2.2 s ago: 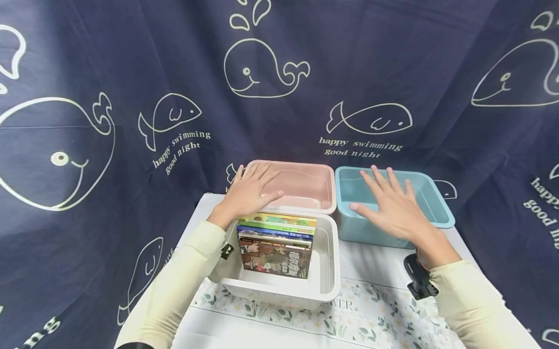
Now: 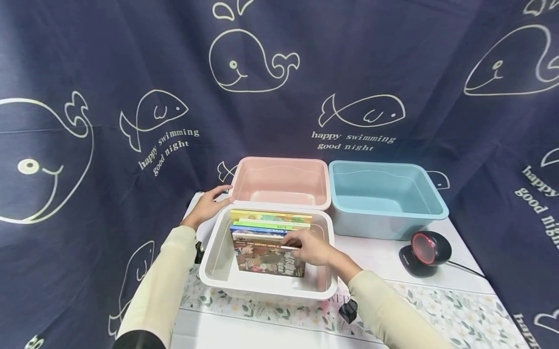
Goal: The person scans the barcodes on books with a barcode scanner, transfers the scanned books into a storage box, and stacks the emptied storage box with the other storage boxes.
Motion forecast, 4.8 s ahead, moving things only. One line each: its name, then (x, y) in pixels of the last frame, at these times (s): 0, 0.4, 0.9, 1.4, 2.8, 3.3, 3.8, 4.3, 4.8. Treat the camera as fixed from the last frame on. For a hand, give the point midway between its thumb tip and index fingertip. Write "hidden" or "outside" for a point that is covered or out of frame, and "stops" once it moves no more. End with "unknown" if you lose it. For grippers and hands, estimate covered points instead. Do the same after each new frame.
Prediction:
brown illustrated book: (269, 259) (269, 261) (269, 253) (286, 227) (414, 274) (407, 280) (401, 274) (398, 235) (362, 200)
right hand: (292, 249) (291, 253) (292, 242) (317, 220) (449, 277) (442, 285) (437, 278) (439, 237) (397, 197)

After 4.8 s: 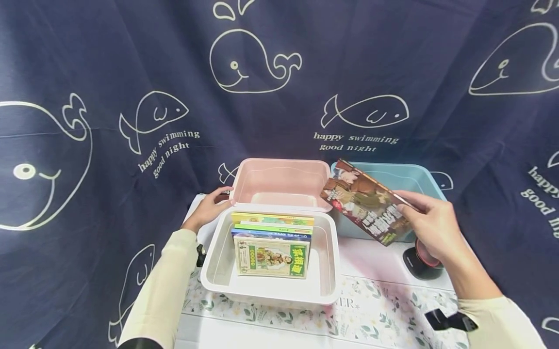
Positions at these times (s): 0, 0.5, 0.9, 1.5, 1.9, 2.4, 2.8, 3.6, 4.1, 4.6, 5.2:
brown illustrated book: (367, 203) (328, 182) (304, 175) (285, 190) (283, 195) (284, 200) (285, 203) hidden hidden hidden hidden
right hand: (402, 199) (357, 177) (331, 167) (308, 183) (308, 192) (307, 200) (305, 204) (307, 205) (304, 215) (304, 242) (301, 248)

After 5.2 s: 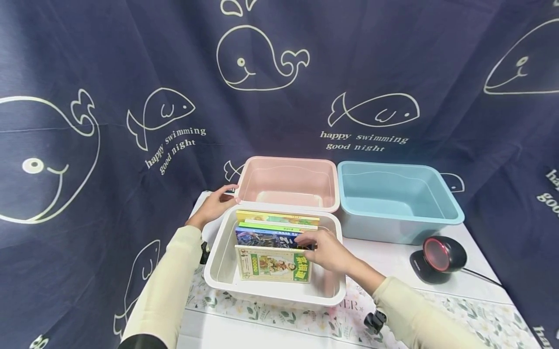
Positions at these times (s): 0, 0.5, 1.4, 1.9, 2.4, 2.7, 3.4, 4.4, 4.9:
cream and green illustrated book: (273, 265) (272, 270) (275, 270) (281, 246) (325, 222) (372, 228) (421, 272) (414, 261) (391, 221)
right hand: (305, 248) (298, 258) (292, 256) (305, 229) (356, 208) (406, 220) (457, 269) (452, 261) (428, 218)

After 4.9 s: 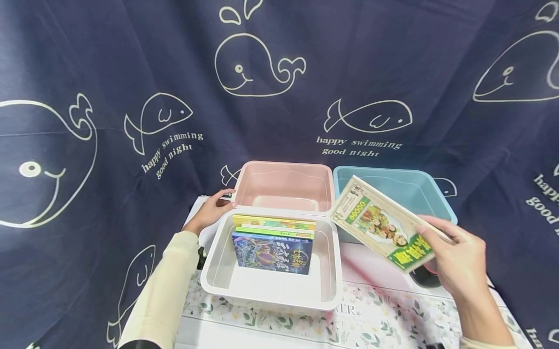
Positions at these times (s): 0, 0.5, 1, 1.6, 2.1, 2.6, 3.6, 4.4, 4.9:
cream and green illustrated book: (386, 224) (341, 192) (314, 178) (298, 179) (292, 196) (290, 203) hidden hidden hidden
right hand: (421, 220) (373, 184) (341, 169) (321, 169) (312, 187) (310, 202) (307, 210) (307, 208) (314, 201)

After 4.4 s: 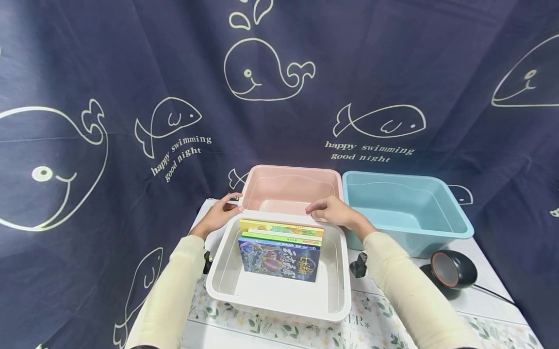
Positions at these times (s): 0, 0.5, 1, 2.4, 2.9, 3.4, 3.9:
dark blue illustrated book: (279, 260) (279, 260) (279, 260) (276, 264) (277, 266) (277, 266) (293, 242)
right hand: (315, 214) (322, 207) (322, 237) (298, 258) (296, 257) (298, 251) (322, 224)

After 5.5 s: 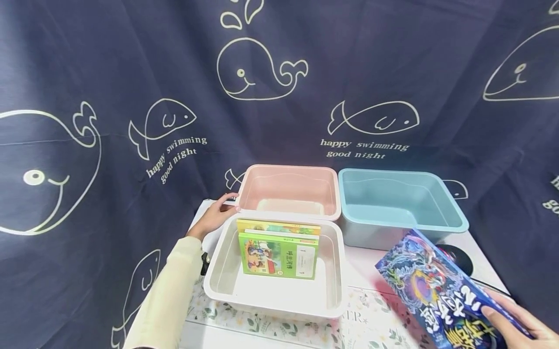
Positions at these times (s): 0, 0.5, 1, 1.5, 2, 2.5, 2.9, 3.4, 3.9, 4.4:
dark blue illustrated book: (444, 299) (434, 304) (435, 299) (429, 250) (381, 212) (343, 183) (321, 173) (306, 175) (301, 189) (293, 200)
right hand: (485, 294) (472, 304) (477, 296) (482, 249) (420, 202) (375, 172) (348, 160) (327, 162) (320, 179) (312, 194)

